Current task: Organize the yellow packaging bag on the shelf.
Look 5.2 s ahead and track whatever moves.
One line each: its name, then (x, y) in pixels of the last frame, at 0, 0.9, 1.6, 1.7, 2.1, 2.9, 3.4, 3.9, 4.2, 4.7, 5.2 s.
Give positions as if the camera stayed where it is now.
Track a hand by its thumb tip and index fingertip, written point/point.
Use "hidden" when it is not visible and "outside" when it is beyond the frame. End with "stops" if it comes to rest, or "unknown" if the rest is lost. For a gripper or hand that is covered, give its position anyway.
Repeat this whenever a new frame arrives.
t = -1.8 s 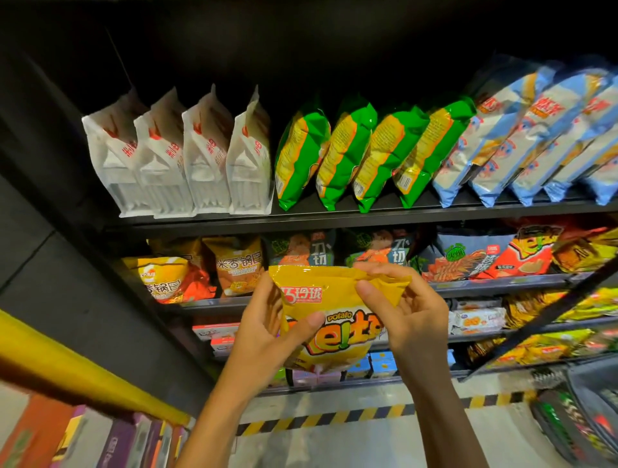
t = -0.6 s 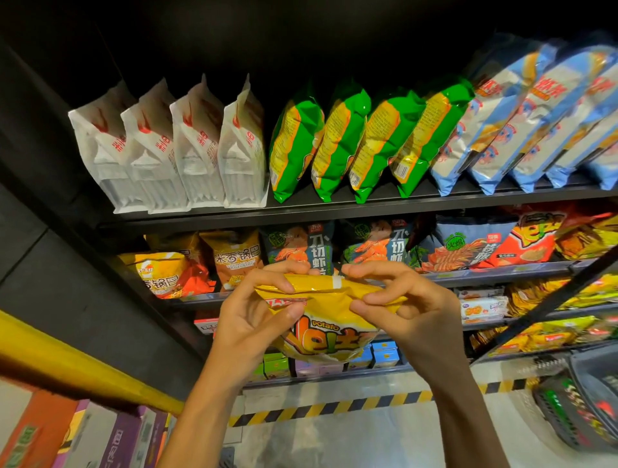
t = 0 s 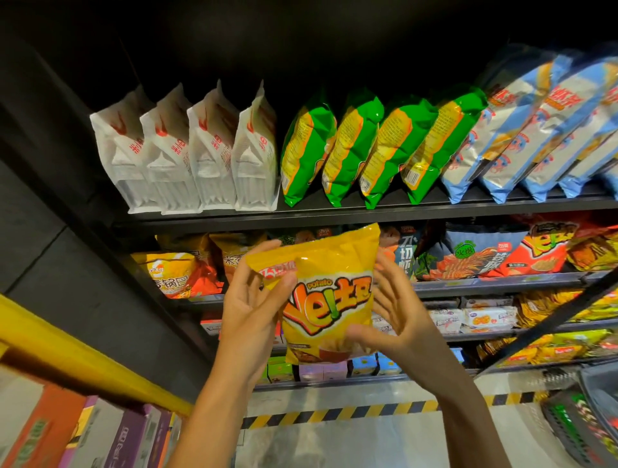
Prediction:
yellow potato snack bag: (323, 294) (360, 291) (299, 282) (298, 284) (344, 283) (359, 334) (354, 347) (346, 353) (350, 337) (376, 273) (370, 25)
left hand: (300, 278)/(286, 245) (322, 307)/(334, 270) (270, 288)/(282, 275) (269, 286)/(280, 270) (305, 318)/(290, 258) (326, 324)/(338, 311) (329, 334)/(343, 315) (293, 305)/(331, 340) (291, 301)/(324, 309) (328, 302)/(313, 244) (339, 112)/(319, 37)
right hand: (341, 326)/(365, 259) (393, 270)/(392, 266) (342, 320)/(324, 281) (340, 319)/(322, 278) (367, 306)/(377, 259) (390, 309)/(385, 312) (380, 320)/(378, 326) (401, 307)/(373, 319) (409, 309)/(380, 305) (405, 302)/(428, 248) (412, 121)/outside

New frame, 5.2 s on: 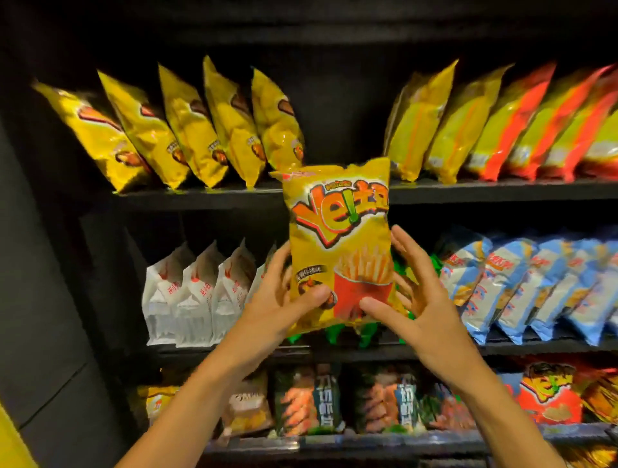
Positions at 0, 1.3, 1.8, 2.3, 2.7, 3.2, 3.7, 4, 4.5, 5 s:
yellow potato snack bag: (339, 246) (352, 129) (373, 130) stops
yellow potato snack bag: (278, 121) (278, 121) (278, 121) (278, 121) (278, 121) (273, 127) (290, 118) (291, 127) (296, 301) (313, 411)
left hand: (322, 294)/(311, 246) (371, 141)/(322, 121) (392, 143)/(348, 125) (378, 167)/(343, 131) (360, 151)/(346, 93) (234, 188)/(238, 165) (232, 188)/(240, 164) (284, 185)/(241, 122) (284, 311)/(282, 281) (314, 414)/(299, 373)
right hand: (366, 304)/(391, 232) (395, 142)/(458, 83) (394, 139)/(456, 89) (400, 142)/(455, 92) (422, 125)/(468, 90) (268, 145)/(300, 97) (291, 148)/(318, 101) (301, 184)/(333, 116) (350, 328)/(370, 286) (329, 419)/(341, 375)

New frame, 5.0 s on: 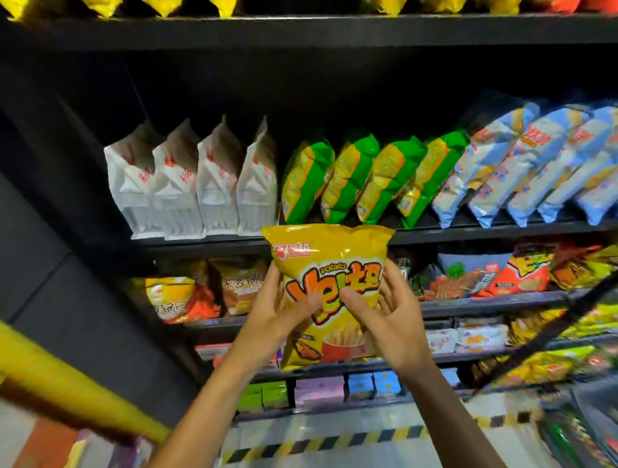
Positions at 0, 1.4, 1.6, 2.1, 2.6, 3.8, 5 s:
yellow potato snack bag: (328, 292) (328, 368) (325, 370) (324, 356) (338, 327) (315, 307) (348, 381)
left hand: (332, 295)/(308, 258) (309, 324)/(313, 311) (309, 325)/(307, 315) (288, 309)/(292, 307) (299, 328)/(323, 304) (278, 323)/(283, 303) (322, 374)/(325, 359)
right hand: (345, 299)/(355, 258) (364, 316)/(366, 337) (366, 315)/(357, 336) (353, 335)/(348, 300) (371, 304)/(344, 310) (335, 343)/(342, 296) (385, 343)/(393, 383)

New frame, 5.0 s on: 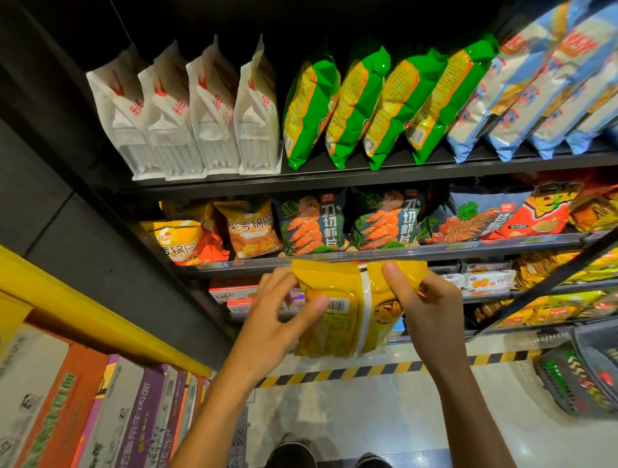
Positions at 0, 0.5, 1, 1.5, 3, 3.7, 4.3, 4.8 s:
yellow potato snack bag: (350, 306) (341, 321) (356, 335) (353, 319) (375, 73) outside outside outside
left hand: (323, 297)/(327, 286) (322, 293)/(316, 271) (325, 306)/(337, 282) (324, 288)/(328, 262) (303, 91)/(331, 70) outside outside outside
right hand: (387, 270)/(393, 304) (369, 292)/(372, 290) (375, 294)/(370, 283) (385, 276)/(377, 257) (413, 135)/(461, 9) outside outside outside

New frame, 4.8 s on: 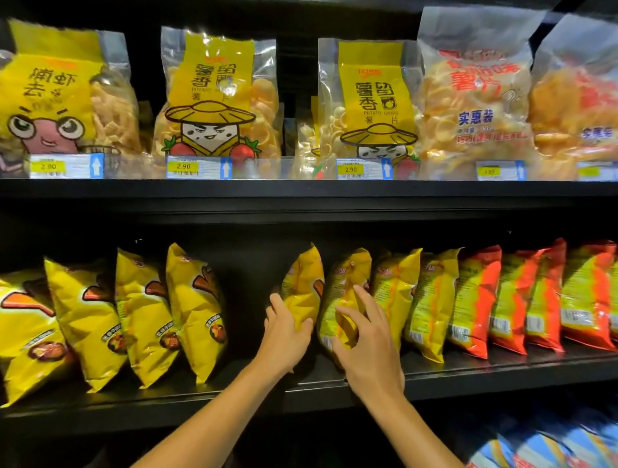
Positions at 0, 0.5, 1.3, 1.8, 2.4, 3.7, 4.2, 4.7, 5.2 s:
yellow potato snack bag: (345, 297) (349, 300) (357, 306) (357, 306) (357, 306) (357, 306) hidden hidden hidden
left hand: (310, 319)/(280, 294) (313, 332)/(287, 293) (102, 436)/(128, 397) (73, 430)/(92, 405) (79, 439)/(83, 385) unknown
right hand: (330, 335)/(333, 304) (328, 335)/(332, 309) (313, 342)/(312, 338) (170, 341)/(228, 291) (197, 379)/(236, 295) outside unknown

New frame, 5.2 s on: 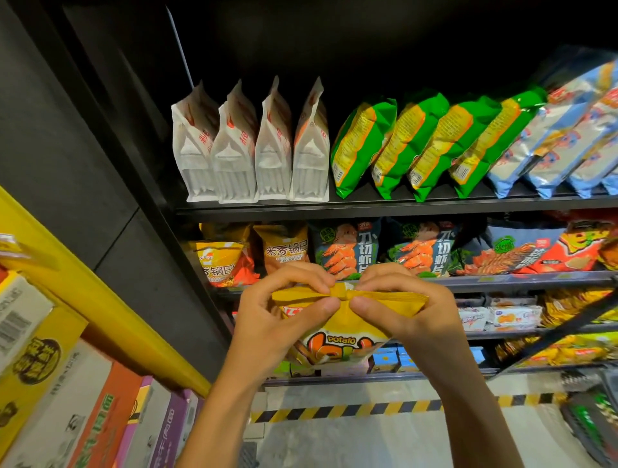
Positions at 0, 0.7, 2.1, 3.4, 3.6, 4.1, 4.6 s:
yellow potato snack bag: (342, 325) (347, 314) (363, 272) (357, 262) (354, 271) (375, 291) (359, 296)
left hand: (329, 295)/(326, 285) (326, 272)/(324, 267) (308, 261)/(335, 255) (341, 301)/(315, 239) (332, 285)/(315, 238) (352, 309)/(351, 258) (339, 295)/(341, 265)
right hand: (359, 303)/(357, 292) (397, 277)/(378, 259) (399, 258)/(376, 259) (382, 282)/(369, 259) (392, 285)/(408, 230) (407, 283)/(399, 267) (402, 277)/(384, 275)

